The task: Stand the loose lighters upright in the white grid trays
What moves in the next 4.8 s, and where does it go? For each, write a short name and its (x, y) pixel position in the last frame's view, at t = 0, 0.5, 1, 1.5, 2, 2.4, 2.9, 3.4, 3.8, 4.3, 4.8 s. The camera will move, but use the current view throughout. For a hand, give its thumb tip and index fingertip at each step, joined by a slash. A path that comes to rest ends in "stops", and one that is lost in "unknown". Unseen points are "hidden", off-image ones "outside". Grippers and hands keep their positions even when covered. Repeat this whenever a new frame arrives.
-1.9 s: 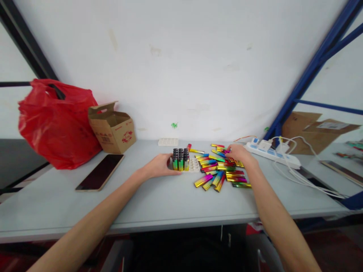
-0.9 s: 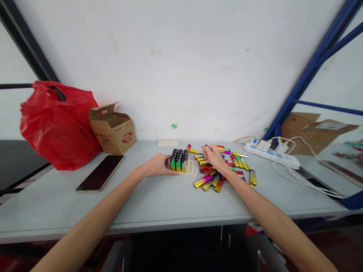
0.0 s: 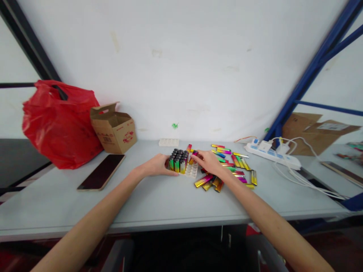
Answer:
silver and gold lighter: (246, 164) (246, 164) (246, 164) (241, 149) (209, 144) (206, 148) (194, 159) (191, 157) stops
right hand: (191, 156)/(198, 161) (206, 150)/(204, 150) (245, 160)/(245, 159) (237, 146)/(236, 147) (203, 140)/(208, 152) (200, 146)/(205, 156) (194, 154)/(202, 163) (189, 161)/(195, 164) (223, 147)/(223, 146) (220, 149)/(219, 149) (222, 151)/(220, 151)

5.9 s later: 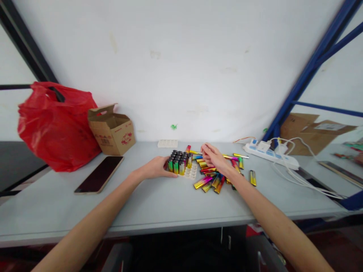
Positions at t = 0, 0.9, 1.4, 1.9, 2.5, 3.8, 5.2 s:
red and gold lighter: (206, 148) (196, 160) (190, 163) stops
silver and gold lighter: (252, 178) (252, 178) (252, 178) (252, 178) (252, 178) (203, 153) (196, 164)
right hand: (202, 146)/(203, 153) (194, 156)/(199, 164) (188, 163)/(194, 167) (189, 164)/(193, 164) (245, 164)/(247, 165) (199, 150)/(207, 160) (193, 158)/(200, 166)

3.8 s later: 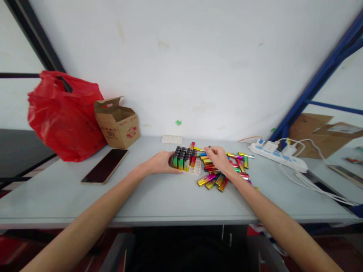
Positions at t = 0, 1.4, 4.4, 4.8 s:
silver and gold lighter: (209, 150) (201, 160) (196, 162) hidden
silver and gold lighter: (199, 149) (199, 149) (208, 146) (201, 160)
right hand: (204, 146)/(211, 157) (197, 155)/(205, 162) (204, 145)/(205, 153) (198, 157)/(206, 164)

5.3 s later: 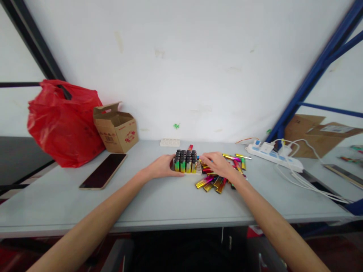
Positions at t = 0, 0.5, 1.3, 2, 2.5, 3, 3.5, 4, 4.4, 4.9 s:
white grid tray with upright lighters: (188, 165) (185, 165) stops
green and gold lighter: (229, 156) (229, 156) (226, 146) (212, 151) (211, 154) (202, 158) (196, 160) stops
silver and gold lighter: (243, 156) (243, 156) (243, 156) (243, 156) (243, 156) (243, 156) (243, 156) (241, 156) (239, 155) (230, 142)
left hand: (184, 176)/(182, 162) (180, 175)/(176, 165) (178, 174)/(173, 166) (175, 174)/(173, 166) (175, 174)/(173, 166) (174, 174)/(174, 164) (174, 174)/(174, 165) (175, 175)/(172, 166) (176, 174)/(173, 165) (177, 174)/(174, 164)
right hand: (199, 158)/(204, 166) (229, 159)/(227, 157) (224, 145)/(224, 149) (209, 145)/(207, 151) (208, 147)/(214, 158) (199, 152)/(198, 158) (194, 156)/(196, 156) (222, 145)/(218, 145) (243, 157)/(241, 156) (230, 143)/(230, 143)

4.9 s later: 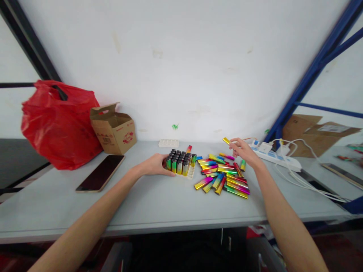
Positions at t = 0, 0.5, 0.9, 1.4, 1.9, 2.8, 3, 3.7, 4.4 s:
silver and gold lighter: (229, 142) (216, 148) (207, 153) (201, 159) (196, 163) (193, 161) stops
red and gold lighter: (189, 149) (189, 149) (189, 149) (189, 149) (189, 149) (189, 149) (190, 149) (205, 138) (210, 145)
right hand: (229, 143)/(229, 143) (215, 140)/(212, 146) (201, 150)/(211, 160) (199, 154)/(202, 161) (196, 161)/(202, 167) (197, 150)/(193, 148) (193, 152)/(187, 150) (206, 138)/(205, 140) (207, 140)/(207, 150)

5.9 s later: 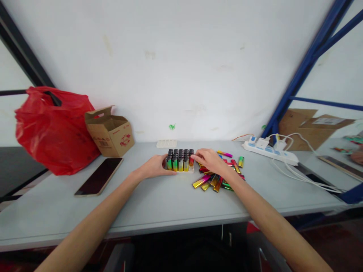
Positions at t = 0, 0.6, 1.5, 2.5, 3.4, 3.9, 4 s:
magenta and gold lighter: (201, 181) (200, 177) (203, 144) (203, 153) (193, 162) stops
right hand: (192, 156)/(196, 160) (203, 178)/(203, 175) (196, 141)/(199, 149) (196, 150)/(202, 158) (191, 161)/(195, 165) (218, 147)/(216, 147) (226, 150)/(225, 148)

